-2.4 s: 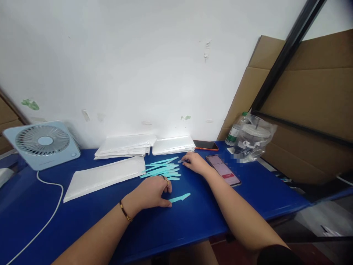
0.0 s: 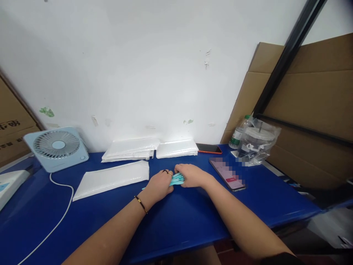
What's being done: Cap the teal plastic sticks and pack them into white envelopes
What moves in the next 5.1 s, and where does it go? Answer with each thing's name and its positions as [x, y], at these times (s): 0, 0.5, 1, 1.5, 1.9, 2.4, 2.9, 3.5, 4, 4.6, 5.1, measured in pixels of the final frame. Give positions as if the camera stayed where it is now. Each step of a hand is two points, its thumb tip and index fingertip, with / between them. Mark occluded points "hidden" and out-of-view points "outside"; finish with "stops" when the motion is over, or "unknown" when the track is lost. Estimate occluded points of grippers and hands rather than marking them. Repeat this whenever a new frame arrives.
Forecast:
white padded envelope: [112, 178] [112, 178] [112, 178] [112, 178] [112, 178] [112, 178] [111, 179] [138, 183] [146, 181] [156, 185] [157, 184]
bundle of teal plastic sticks: [172, 180] [171, 175] [162, 181] [168, 180] [169, 177] [171, 169] [181, 163] [189, 160] [184, 166] [182, 178] [186, 179]
left hand: [170, 185]/[172, 181] [170, 180]/[169, 174] [168, 178]/[174, 171] [164, 180]/[164, 179] [164, 179]/[161, 179] [147, 152]/[154, 146] [132, 190]/[138, 165] [153, 166]/[156, 160] [151, 186]/[158, 170] [174, 190]/[174, 172] [163, 201]/[164, 166]
right hand: [182, 184]/[177, 176] [177, 159]/[171, 156] [177, 188]/[176, 182] [172, 192]/[175, 184] [176, 177]/[174, 175] [179, 173]/[179, 172] [181, 168]/[183, 167] [190, 167]/[191, 165] [191, 168]/[191, 167] [183, 172]/[176, 167] [203, 155]/[192, 155]

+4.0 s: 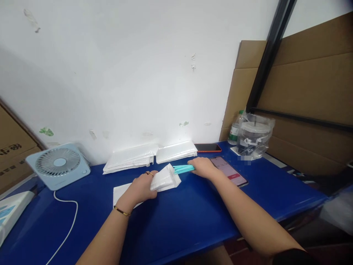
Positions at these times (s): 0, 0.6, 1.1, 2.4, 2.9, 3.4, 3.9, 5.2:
white padded envelope: [148, 188] [157, 191] [159, 190] [154, 194] [153, 195] [149, 197] [151, 196] [151, 199]
bundle of teal plastic sticks: [185, 169] [184, 181] [188, 181] [182, 188] [184, 193] [184, 193] [183, 196] hidden
left hand: [154, 193]/[159, 176] [177, 195]/[176, 176] [167, 207]/[165, 171] [145, 213]/[147, 179] [151, 209]/[149, 174] [176, 208]/[175, 178] [175, 205]/[174, 175] [171, 214]/[183, 180]
right hand: [192, 170]/[192, 169] [184, 175]/[178, 171] [202, 155]/[192, 157] [190, 168]/[184, 165] [186, 178]/[184, 175] [193, 185]/[196, 188] [190, 200]/[190, 197] [197, 196]/[183, 193]

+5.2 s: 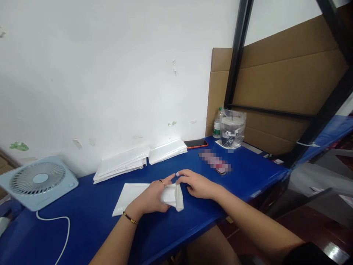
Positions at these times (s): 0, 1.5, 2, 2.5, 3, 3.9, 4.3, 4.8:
white padded envelope: [148, 197] [136, 184] [119, 157] [125, 155] stops
white padded envelope: [167, 149] [167, 149] [167, 149] [163, 152] [166, 152] [168, 184] [160, 182] [144, 177]
left hand: [168, 208]/[176, 175] [127, 214]/[124, 202] [130, 226]/[130, 216] [136, 224]/[134, 214] [137, 223]/[135, 213] [154, 196]/[156, 181] [132, 198]/[149, 174] [113, 179]/[134, 157]
right hand: [190, 187]/[177, 186] [164, 179]/[159, 175] [133, 147]/[137, 144] [173, 155]/[168, 150] [174, 151]/[176, 153] [183, 170]/[179, 160] [182, 166]/[180, 162] [183, 165]/[181, 162]

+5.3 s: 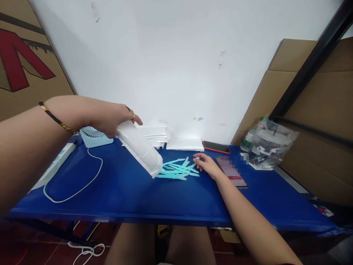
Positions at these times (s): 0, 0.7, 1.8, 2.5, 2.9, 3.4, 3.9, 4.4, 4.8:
white padded envelope: [138, 148] [111, 150] [110, 164] stops
teal plastic stick: hidden hidden [186, 165] [174, 156] [169, 156] [169, 156] [169, 156] hidden hidden
left hand: [122, 133]/[134, 118] [93, 152]/[103, 130] [174, 166]/[172, 166] [168, 157]/[166, 162] [165, 167]/[162, 166] [171, 161]/[169, 163] [174, 165]/[172, 165] [167, 160]/[167, 158] [170, 158]/[172, 157]
right hand: [194, 160]/[193, 157] [195, 159]/[194, 156] [195, 166]/[191, 163] [186, 161]/[187, 160] [178, 165]/[179, 163] [184, 163]/[185, 163] [187, 170]/[189, 169] [192, 164]/[193, 162] [189, 171]/[190, 169]

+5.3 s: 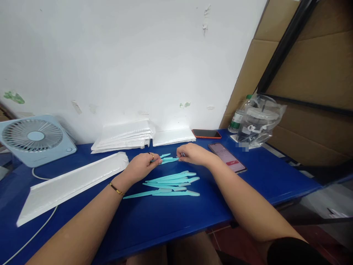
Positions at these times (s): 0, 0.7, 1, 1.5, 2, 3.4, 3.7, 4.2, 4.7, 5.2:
teal plastic stick: hidden hidden hidden hidden hidden [169, 185] [169, 185] [168, 185] [165, 165] hidden
left hand: [162, 161]/[160, 165] [154, 162]/[156, 157] [166, 169]/[165, 171] [155, 160]/[153, 166] [163, 170]/[161, 172] [169, 177]/[167, 174] [158, 164]/[155, 168] [162, 167]/[160, 150] [162, 164]/[159, 168] [156, 185]/[154, 185]
right hand: [181, 160]/[181, 159] [188, 171]/[188, 168] [183, 171]/[183, 169] [181, 156]/[182, 155] [176, 171]/[177, 168] [180, 179]/[181, 175] [178, 165]/[176, 160] [183, 188]/[180, 181] [181, 163]/[181, 164] [180, 160]/[181, 162]

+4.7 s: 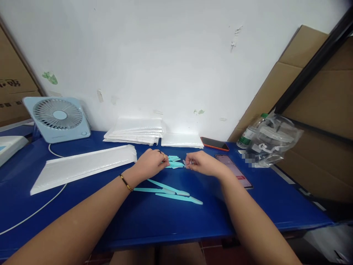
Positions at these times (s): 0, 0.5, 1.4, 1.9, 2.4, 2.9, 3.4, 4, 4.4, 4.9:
bundle of teal plastic sticks: [173, 162] [173, 162] [173, 162] [173, 162] [173, 162] [173, 162] [173, 162] [173, 162] [173, 162] [182, 176]
teal plastic stick: [179, 197] [179, 197] [179, 197] [179, 197] [181, 197] [171, 156] [167, 152] [171, 155] [182, 142] [166, 157]
teal plastic stick: [153, 190] [153, 190] [151, 190] [168, 165] hidden hidden hidden hidden hidden hidden
clear plastic cap: hidden hidden hidden hidden hidden hidden [190, 151] [184, 153] [195, 145] [179, 159]
left hand: [170, 163]/[166, 167] [162, 182]/[159, 183] [160, 191]/[158, 185] [170, 166]/[168, 168] [178, 199]/[175, 192] [169, 158]/[165, 163] [166, 153]/[164, 156] [168, 156]/[167, 159] [170, 164]/[168, 151] [178, 189]/[179, 176]
right hand: [189, 167]/[188, 167] [189, 163]/[189, 165] [190, 157]/[187, 158] [178, 169]/[182, 174] [190, 158]/[192, 162] [191, 156]/[189, 160] [191, 149]/[191, 148] [186, 150]/[185, 153] [196, 144]/[195, 145] [180, 159]/[179, 158]

